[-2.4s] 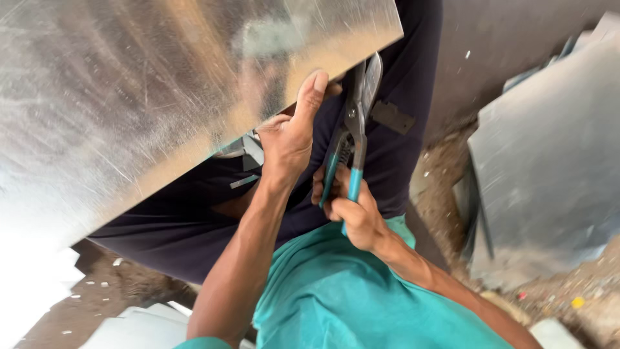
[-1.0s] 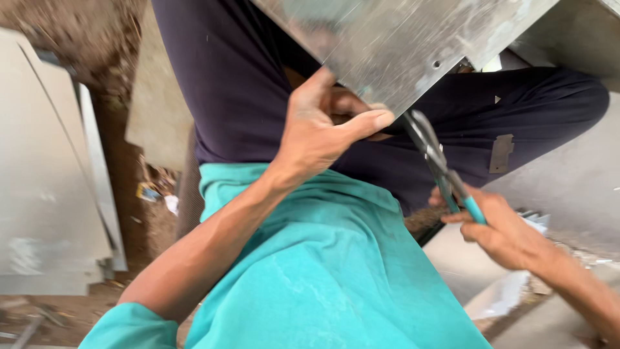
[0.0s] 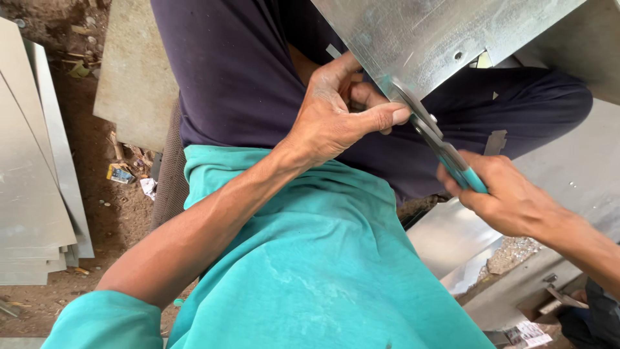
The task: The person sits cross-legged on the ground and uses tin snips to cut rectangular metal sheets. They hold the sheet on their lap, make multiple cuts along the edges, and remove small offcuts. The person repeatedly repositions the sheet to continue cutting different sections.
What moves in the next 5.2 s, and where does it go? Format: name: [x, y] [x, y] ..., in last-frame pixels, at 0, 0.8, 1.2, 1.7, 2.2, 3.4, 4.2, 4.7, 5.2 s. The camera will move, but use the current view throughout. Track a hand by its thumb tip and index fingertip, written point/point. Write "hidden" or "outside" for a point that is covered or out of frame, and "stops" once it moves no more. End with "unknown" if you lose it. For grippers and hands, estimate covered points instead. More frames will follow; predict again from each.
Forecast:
large galvanized metal sheet: [436, 29] outside outside [472, 7] [476, 19] outside outside outside outside
tin snips with teal handles: [441, 145] [452, 180] [467, 167] [472, 175] [467, 181] [487, 175] [486, 152] [450, 195] [453, 185]
left hand: [398, 113]/[393, 65] [445, 92]/[438, 80] [541, 119]/[539, 102] [526, 105]/[518, 96] [529, 117]/[522, 105] [542, 117]/[531, 112] [531, 109]/[519, 91] [544, 152]/[547, 139] [549, 131]/[545, 120]
right hand: [453, 188]/[449, 183] [432, 245]/[417, 209] [429, 220]/[425, 193] [436, 234]/[427, 202] [457, 229]/[448, 220] [477, 234]/[467, 214] [443, 196]/[452, 184] [415, 233]/[412, 226] [424, 229]/[413, 218]

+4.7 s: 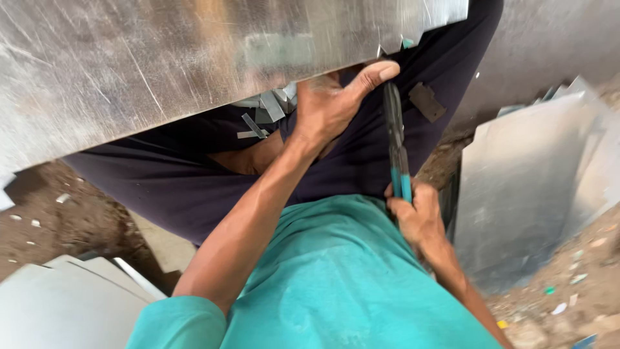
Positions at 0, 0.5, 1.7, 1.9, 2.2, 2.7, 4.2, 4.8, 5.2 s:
large galvanized metal sheet: [194, 53] [167, 61] [171, 49] [174, 62] [182, 74] [181, 89] [130, 102] [140, 100] [133, 129]
tin snips with teal handles: [396, 145] [388, 137] [407, 141] [440, 156] [342, 132] [329, 117] [374, 75] [348, 90] [319, 123]
left hand: [378, 74]/[371, 62] [355, 63]/[350, 54] [318, 129]/[282, 70] [112, 122]/[130, 126] [218, 94]/[225, 82] [208, 102]/[214, 92] [284, 33]/[287, 25] [146, 177]/[150, 128] outside/[4, 300]
right hand: [394, 202]/[391, 196] [396, 193]/[383, 189] [401, 197]/[391, 189] [406, 190]/[396, 181] [384, 183]/[361, 166] [380, 154]/[356, 141] [399, 124]/[406, 102] [355, 156]/[349, 148] [336, 172]/[319, 171]

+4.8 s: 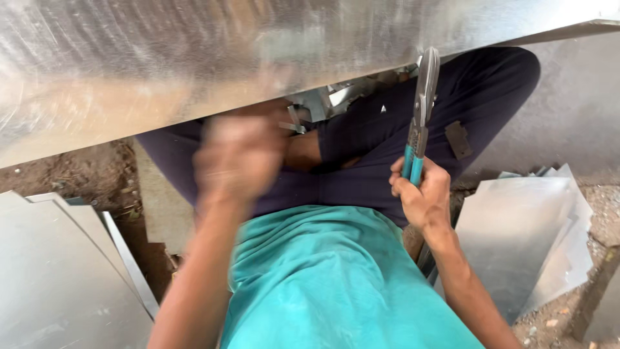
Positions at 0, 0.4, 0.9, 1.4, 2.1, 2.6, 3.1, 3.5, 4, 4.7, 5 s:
large galvanized metal sheet: [242, 53] [200, 77] [187, 99] [184, 113] [174, 96] [181, 82] [158, 88] [165, 81] [147, 78] [171, 76] [316, 52]
tin snips with teal handles: [420, 121] [417, 130] [363, 136] [381, 115] [354, 137] [400, 162] [378, 191] stops
small dark notched metal gauge: [458, 140] [458, 140] [458, 140] [458, 140] [458, 140] [458, 140] [458, 140] [458, 140] [458, 140] [449, 123] [459, 123]
left hand: [224, 122]/[240, 82] outside/[1, 189] [176, 132]/[191, 115] [197, 133]/[211, 118] [308, 99]/[312, 80] [331, 51]/[346, 59] [324, 73]/[328, 53] [319, 58]/[323, 50] [343, 77]/[315, 50] [150, 162]/[150, 168] [355, 127]/[356, 150]
right hand: [399, 181]/[395, 173] [377, 189]/[362, 182] [353, 191]/[324, 173] [380, 148]/[374, 148] [319, 194]/[321, 197] [400, 191]/[409, 188] [382, 157]/[390, 142] [296, 103]/[299, 91] [369, 101]/[372, 73] [449, 124]/[471, 110] [464, 126]/[486, 114]

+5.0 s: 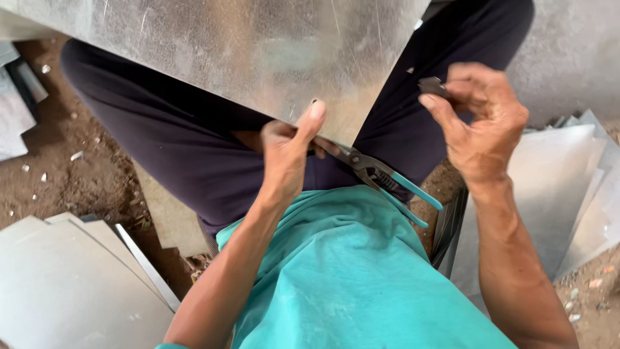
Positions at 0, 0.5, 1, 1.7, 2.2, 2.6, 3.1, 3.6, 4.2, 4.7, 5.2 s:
large galvanized metal sheet: [262, 44] [259, 38] [258, 27] [247, 18] [257, 20] [250, 25] [300, 16] [334, 11] [337, 26] [172, 67] [137, 51]
tin snips with teal handles: [376, 174] [376, 174] [376, 174] [376, 174] [376, 174] [376, 174] [375, 180] [408, 191] [410, 156] [377, 164] [325, 128]
small dark notched metal gauge: [434, 88] [392, 112] [432, 35] [436, 35] [438, 35] [419, 83] [404, 122] stops
left hand: [315, 115]/[323, 138] [346, 98]/[352, 96] [343, 89]/[345, 105] [353, 94]/[358, 106] [348, 102]/[349, 122] [346, 109]/[344, 136] [355, 100]/[351, 100] [441, 98]/[434, 98] [453, 87]/[445, 83] [76, 83]/[86, 86] [152, 137]/[164, 134]
right hand: [426, 94]/[447, 76] [403, 79]/[400, 87] [434, 60]/[437, 56] [431, 79]/[433, 70] [449, 65]/[449, 50] [387, 163]/[375, 154] [415, 224]/[422, 211] [429, 245]/[401, 213] [418, 213]/[408, 200] [375, 229]/[359, 209] [298, 193]/[281, 167]

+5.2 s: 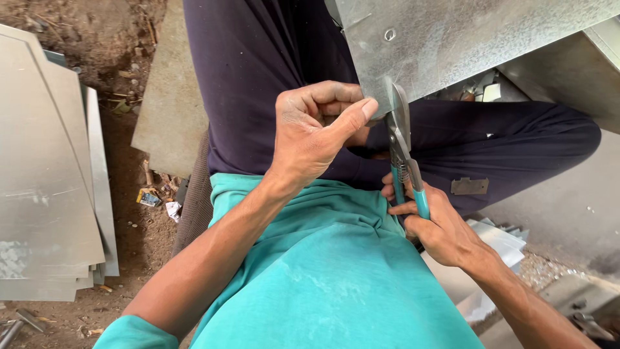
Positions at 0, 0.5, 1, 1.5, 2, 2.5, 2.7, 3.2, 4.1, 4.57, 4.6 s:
large galvanized metal sheet: [455, 29] [457, 30] [459, 19] [503, 0] [476, 15] [480, 20] [427, 7] [386, 0] [537, 61] [532, 73] [528, 74]
tin snips with teal handles: [403, 155] [407, 149] [434, 129] [457, 130] [480, 216] [427, 196] [409, 153] [403, 118] [522, 220] [508, 209] [507, 208]
small rectangular metal offcut: hidden hidden [400, 109] [402, 92] hidden hidden hidden hidden hidden hidden hidden
left hand: [371, 103]/[371, 103] [377, 93]/[373, 109] [406, 113]/[397, 130] [430, 109]/[408, 117] [335, 66]/[360, 57] [409, 114]/[375, 135] [303, 85]/[311, 54] [286, 79]/[296, 47] [543, 169]/[537, 163] [538, 166]/[535, 158] [537, 166]/[533, 159]
right hand: [413, 224]/[389, 181] [411, 208]/[400, 195] [430, 198]/[424, 193] [445, 187]/[439, 187] [441, 247]/[435, 238] [426, 208]/[416, 197] [432, 207]/[403, 176] [437, 162]/[422, 149] [426, 250]/[429, 201] [420, 226]/[421, 203] [419, 223]/[419, 204]

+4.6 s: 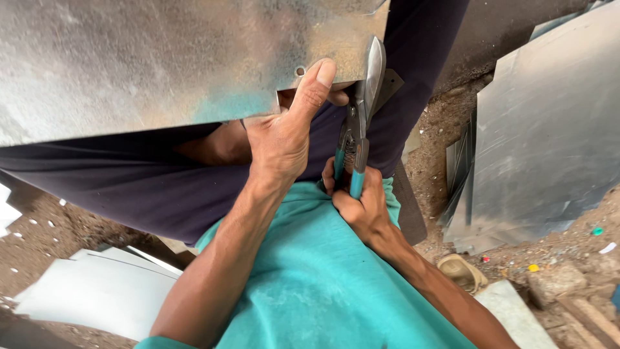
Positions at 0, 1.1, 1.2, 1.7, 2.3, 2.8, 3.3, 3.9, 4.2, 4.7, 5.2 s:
large galvanized metal sheet: [184, 58] [232, 58] [234, 58] [203, 66] outside outside outside outside outside stops
tin snips with teal handles: [358, 129] [350, 106] [355, 104] [344, 117] [347, 160] [349, 164] stops
small dark notched metal gauge: [390, 85] [390, 85] [390, 85] [390, 85] [390, 85] [390, 85] [390, 85] [390, 85] [390, 85] [515, 52] hidden
left hand: [325, 76]/[327, 66] [180, 155]/[187, 153] [180, 152]/[188, 157] [186, 128]/[174, 113] outside/[31, 151] outside outside [128, 131]/[156, 127] [255, 119]/[246, 150] [352, 35]/outside [348, 28]/outside
right hand: [337, 193]/[326, 176] [359, 159]/[339, 151] [358, 157]/[353, 151] [357, 161]/[351, 156] [348, 207]/[344, 194] [238, 132]/[239, 102] [475, 112]/[477, 98] [558, 12]/[560, 5] [434, 117]/[429, 110] [521, 55]/[536, 42] outside

